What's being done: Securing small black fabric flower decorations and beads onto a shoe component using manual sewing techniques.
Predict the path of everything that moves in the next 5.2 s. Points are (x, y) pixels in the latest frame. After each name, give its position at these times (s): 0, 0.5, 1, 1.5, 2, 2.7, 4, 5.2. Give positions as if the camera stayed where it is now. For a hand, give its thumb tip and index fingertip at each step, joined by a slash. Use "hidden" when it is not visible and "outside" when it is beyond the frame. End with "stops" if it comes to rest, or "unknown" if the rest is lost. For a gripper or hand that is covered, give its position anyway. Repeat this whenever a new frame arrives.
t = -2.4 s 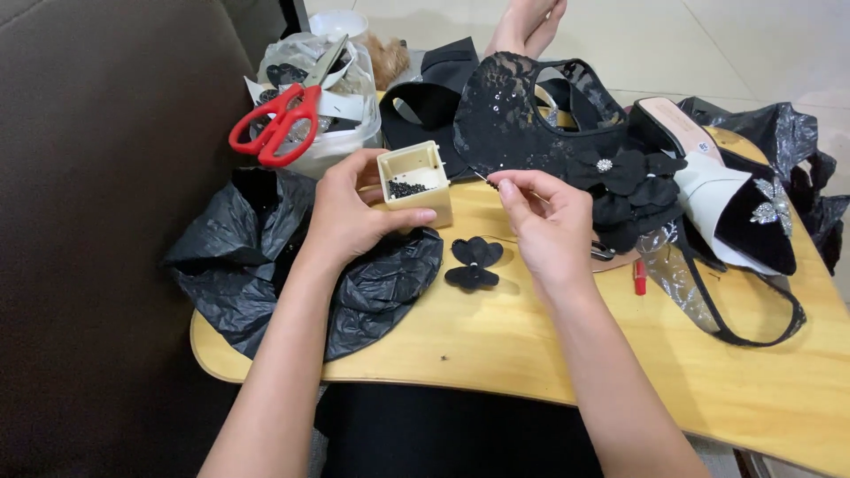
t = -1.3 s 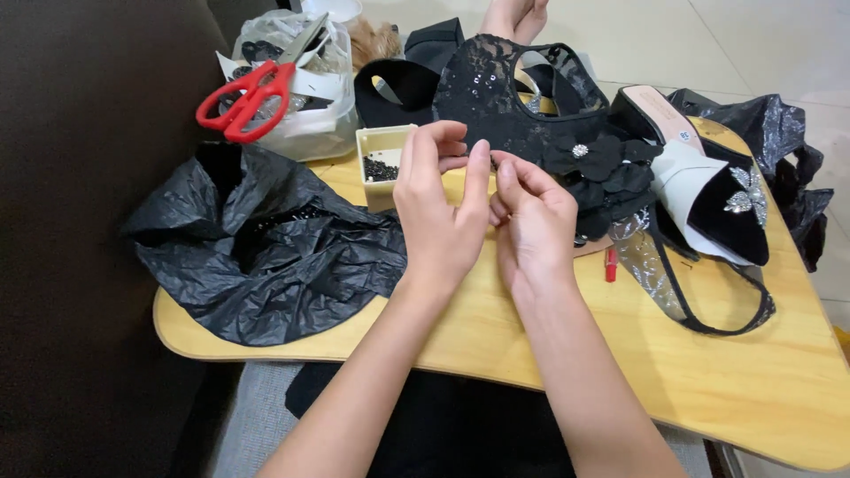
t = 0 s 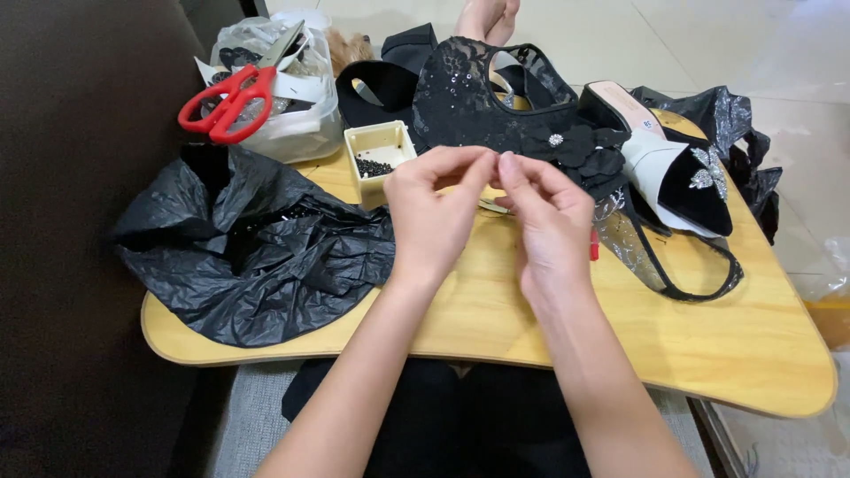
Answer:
sewing needle with black thread: (498, 158) (509, 185) (513, 202) (500, 207) (499, 212) (510, 215) (504, 217) (486, 216)
left hand: (486, 161)/(493, 153) (499, 199)/(509, 200) (460, 224)/(462, 223) (365, 223)/(362, 224) (375, 234)/(366, 233) (389, 238)/(383, 238) (376, 278)/(371, 278) (405, 259)/(405, 257)
right hand: (500, 158)/(498, 157) (512, 185)/(516, 182) (530, 191)/(523, 199) (514, 198)/(506, 206) (518, 202)/(510, 210) (523, 206)/(516, 211) (524, 208)/(516, 216) (487, 215)/(493, 202)

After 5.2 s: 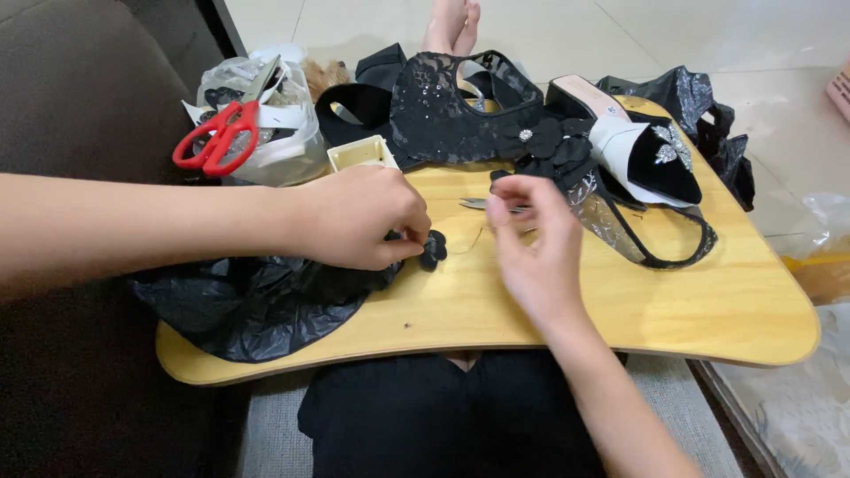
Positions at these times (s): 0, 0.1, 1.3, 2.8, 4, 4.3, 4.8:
black fabric flower: (430, 248) (435, 249) (413, 255) (397, 267) (392, 269) (396, 272) (386, 236)
sewing needle with black thread: (486, 202) (447, 212) (429, 229) hidden (428, 255) (430, 257) (419, 241)
left hand: (411, 250)/(409, 249) (416, 247)/(417, 246) (369, 231)/(377, 231) (430, 258)/(433, 269) (418, 263)/(421, 264) (419, 265)/(422, 265) (381, 236)/(398, 233)
right hand: (488, 201)/(492, 188) (456, 211)/(448, 200) (446, 229)/(446, 235) (432, 225)/(420, 213) (437, 262)/(434, 265) (436, 263)/(431, 263) (433, 248)/(429, 255)

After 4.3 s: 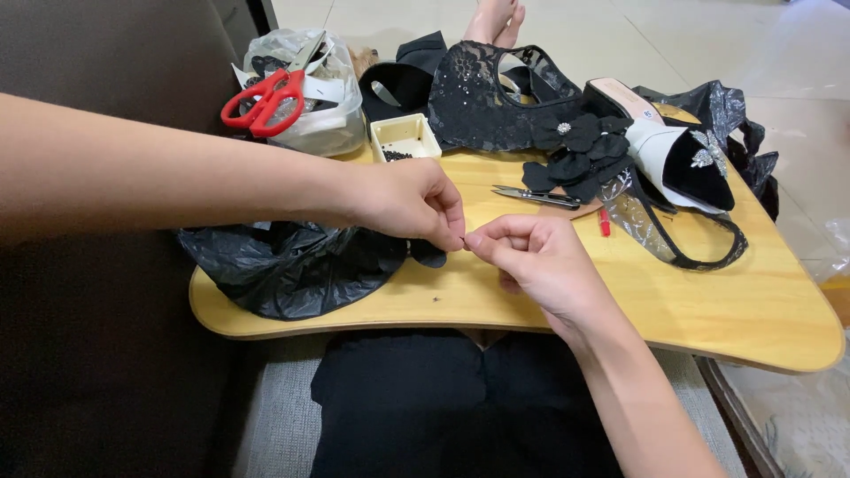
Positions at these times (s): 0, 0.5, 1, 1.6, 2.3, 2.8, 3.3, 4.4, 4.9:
black fabric flower: (426, 252) (425, 212) (433, 227) (441, 246) (480, 237) (476, 239) (479, 249) (499, 239) (509, 244)
sewing needle with black thread: (464, 239) (455, 221) (474, 221) (483, 210) (516, 208) (499, 212) (495, 218) (508, 204) (508, 205)
left hand: (450, 247)/(451, 248) (421, 211)/(436, 212) (448, 233)/(453, 227) (456, 227)/(460, 222) (497, 230)/(501, 227) (485, 225)/(485, 219) (481, 230)/(479, 219) (501, 213)/(492, 203) (511, 218)/(499, 204)
right hand: (469, 245)/(464, 245) (469, 229)/(464, 236) (481, 223)/(478, 228) (495, 210)/(490, 213) (525, 208)/(519, 211) (511, 216)/(504, 216) (507, 223)/(506, 215) (515, 214)/(521, 202) (516, 212)/(516, 200)

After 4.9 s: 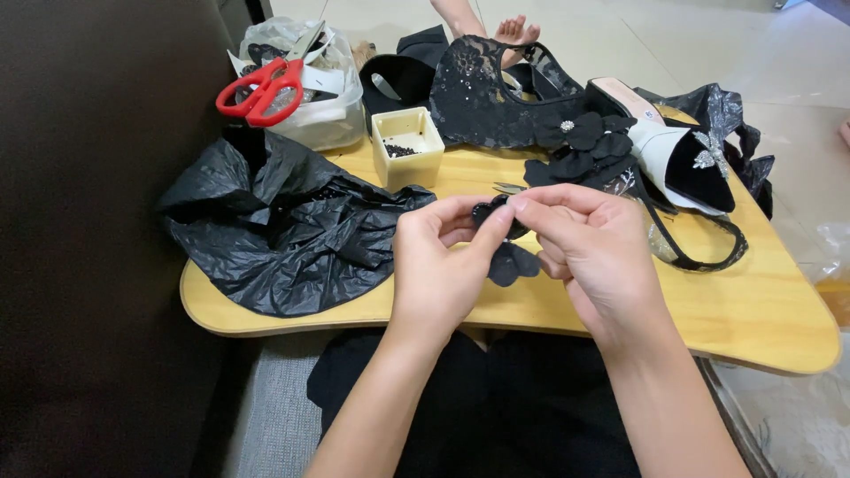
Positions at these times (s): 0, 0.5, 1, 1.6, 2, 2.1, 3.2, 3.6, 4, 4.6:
black fabric flower: (506, 240) (506, 241) (505, 238) (511, 242) (501, 231) (499, 231) (495, 227) (497, 222) (495, 224) (478, 222)
sewing needle with black thread: (506, 200) (506, 196) (510, 195) (514, 192) (516, 190) (516, 189) (527, 201) (527, 201) (528, 195) (515, 192)
left hand: (508, 214)/(496, 199) (497, 199)/(496, 196) (487, 185)/(498, 201) (510, 190)/(503, 195) (499, 189)/(492, 188) (493, 185)/(486, 185) (484, 184)/(477, 182) (474, 173)/(480, 188) (488, 192)/(479, 183) (466, 185)/(467, 183)

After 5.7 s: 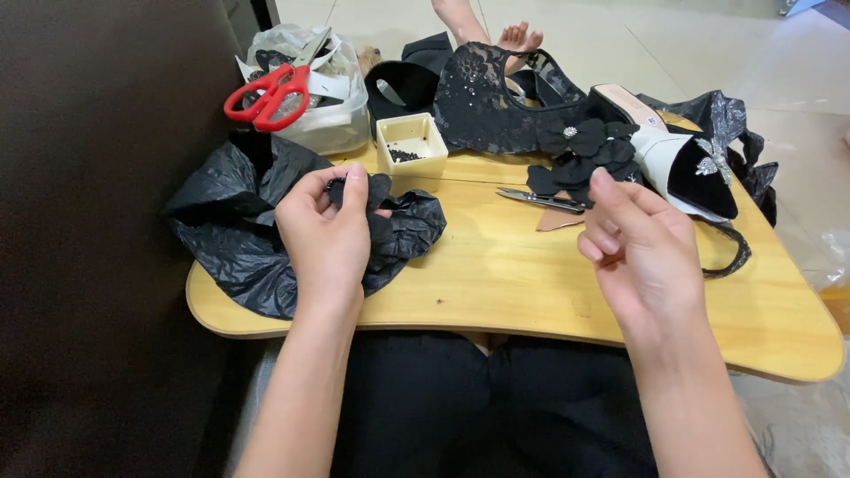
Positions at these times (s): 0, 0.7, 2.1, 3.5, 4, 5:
black fabric flower: (372, 210) (378, 214) hidden (495, 249) (489, 243) (492, 237)
left hand: (359, 173)/(360, 171) (369, 179)/(367, 177) (491, 220)/(486, 208) (494, 214)/(492, 213) (485, 204)/(485, 205) (495, 208)/(492, 196)
right hand: (606, 178)/(604, 196) (639, 177)/(617, 178) (514, 213)/(534, 233) (508, 214)/(560, 231) (494, 207)/(549, 225) (499, 207)/(564, 221)

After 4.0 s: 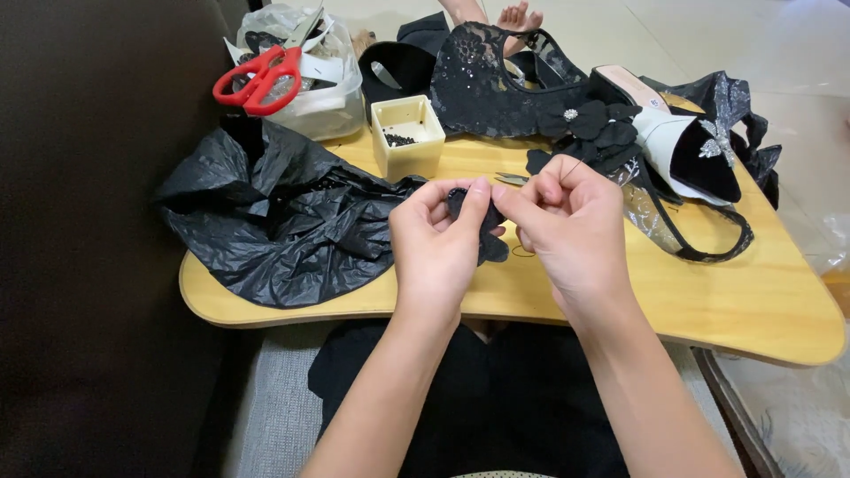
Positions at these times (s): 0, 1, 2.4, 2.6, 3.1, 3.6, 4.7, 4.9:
black fabric flower: (486, 226) (489, 218) (515, 228) (516, 233) (516, 234) (510, 233) stops
sewing needle with black thread: (491, 191) (496, 184) (510, 194) (512, 198) (510, 192) (506, 189) hidden hidden
left hand: (481, 185)/(481, 186) (492, 189)/(489, 177) (499, 207)/(504, 192) (502, 205)/(503, 193) (499, 190)/(499, 188) (494, 186)/(498, 187) stops
right hand: (491, 187)/(547, 205) (496, 187)/(562, 201) (510, 195)/(572, 206) (512, 199)/(576, 208) (512, 195)/(575, 208) (506, 192)/(565, 211) (503, 194)/(570, 218) (500, 194)/(568, 222)

